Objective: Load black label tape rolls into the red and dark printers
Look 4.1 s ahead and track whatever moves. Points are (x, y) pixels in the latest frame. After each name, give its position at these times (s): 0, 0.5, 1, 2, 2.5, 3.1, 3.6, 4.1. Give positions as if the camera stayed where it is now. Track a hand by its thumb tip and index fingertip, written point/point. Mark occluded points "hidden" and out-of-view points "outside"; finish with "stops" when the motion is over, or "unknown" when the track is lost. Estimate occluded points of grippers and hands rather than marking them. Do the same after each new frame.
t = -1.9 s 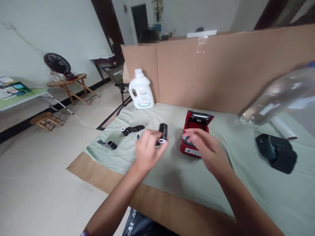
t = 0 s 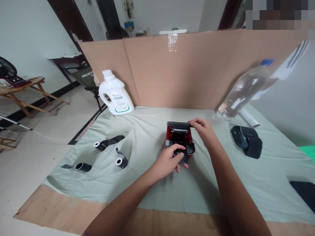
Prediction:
red and black label printer: (179, 139) (180, 141) (180, 140) (144, 120) (120, 117) stops
small dark label printer: (245, 140) (245, 140) (245, 140) (245, 140) (245, 140) (245, 136) (239, 136) (191, 136)
left hand: (185, 153)/(186, 150) (176, 143)/(176, 137) (169, 139)/(168, 132) (138, 126)/(139, 121) (114, 119)/(116, 113) (99, 147)/(98, 145) unknown
right hand: (191, 124)/(189, 126) (190, 139)/(190, 126) (190, 140)/(189, 127) (140, 135)/(149, 113) unknown

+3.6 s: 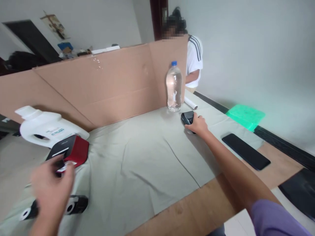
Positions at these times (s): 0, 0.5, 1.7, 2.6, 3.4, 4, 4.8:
small dark label printer: (188, 120) (149, 138) (139, 152) (139, 151) (138, 150) (138, 151) (136, 148)
black tape roll with white core: hidden hidden hidden hidden hidden (138, 144) (34, 223)
right hand: (185, 125)/(195, 113) (145, 148)/(153, 128) (139, 150)/(143, 138) (141, 147)/(145, 138) (144, 146)/(144, 138) stops

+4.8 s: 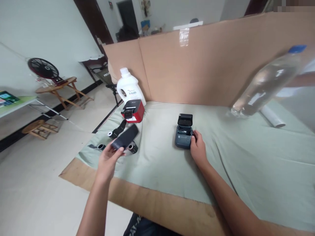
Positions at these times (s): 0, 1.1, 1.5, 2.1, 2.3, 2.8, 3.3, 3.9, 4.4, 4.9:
black tape roll with white core: (132, 148) (134, 148) (165, 132) (178, 127) (181, 127) (184, 130) hidden hidden hidden hidden
black tape roll with white core: (120, 143) (117, 149) stops
left hand: (125, 147)/(122, 140) (139, 150)/(136, 145) (172, 137)/(172, 131) (180, 129)/(180, 126) (182, 130)/(179, 120) (185, 146)/(181, 139) (185, 144)/(178, 142) (181, 151)/(181, 150) (180, 131)/(178, 128) (180, 132)/(178, 126)
right hand: (193, 136)/(193, 130) (192, 136)/(193, 130) (194, 132)/(190, 129) (183, 131)/(176, 124) (186, 129)/(180, 126) (188, 130)/(185, 128) (187, 128)/(190, 121) (189, 132)/(186, 128) (188, 133)/(187, 127) (191, 147)/(191, 132)

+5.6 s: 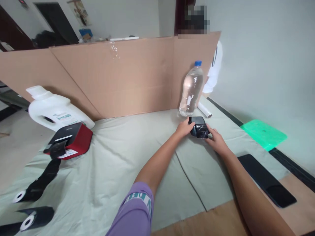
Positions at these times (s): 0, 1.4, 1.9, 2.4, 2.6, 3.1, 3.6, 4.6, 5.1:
red and black label printer: (71, 141) (72, 139) (134, 148) (139, 148) stops
black tape roll with white core: hidden hidden hidden hidden hidden hidden (137, 148) (73, 185) (16, 206)
left hand: (194, 122)/(190, 117) (51, 142)/(60, 144) (122, 153)/(128, 155) (126, 155)/(131, 155) (124, 154)/(124, 162) (126, 155)/(124, 157) (120, 151)/(117, 156) (81, 180)/(85, 174) (31, 199)/(27, 196)

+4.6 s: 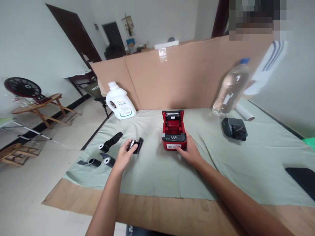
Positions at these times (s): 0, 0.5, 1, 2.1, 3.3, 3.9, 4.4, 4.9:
black tape roll with white core: (134, 146) (107, 148) (92, 170) (92, 173) (94, 173) stops
black tape roll with white core: (109, 161) (109, 161) (109, 161) (109, 161) (119, 150) (149, 125) (164, 129) (166, 128)
left hand: (137, 144)/(138, 142) (112, 147)/(108, 146) (98, 168)/(92, 167) (112, 166)/(106, 163) (122, 154)/(119, 151) (148, 121)/(150, 114) (160, 137)/(168, 117) (160, 136)/(169, 119)
right hand: (176, 146)/(183, 130) (176, 146)/(182, 129) (175, 145)/(182, 129) (175, 145)/(181, 129) (175, 146)/(182, 130) (175, 137)/(175, 129) (161, 128)/(162, 132) (164, 125)/(165, 126)

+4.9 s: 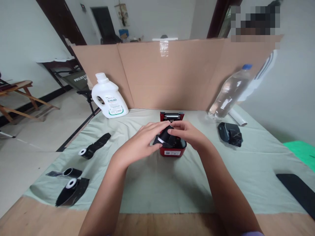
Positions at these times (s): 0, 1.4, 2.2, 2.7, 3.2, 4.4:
black tape roll with white core: (168, 134) (173, 129) (173, 135) (172, 135) hidden hidden
left hand: (160, 144)/(173, 124) (176, 140)/(173, 145) (177, 151)/(175, 160) (175, 155)/(170, 163) (161, 138)/(156, 146) (163, 136)/(159, 140)
right hand: (166, 131)/(166, 131) (175, 128)/(177, 125) (174, 128)/(174, 130) (182, 118)/(183, 122) (182, 135)/(182, 125) (183, 135)/(182, 126)

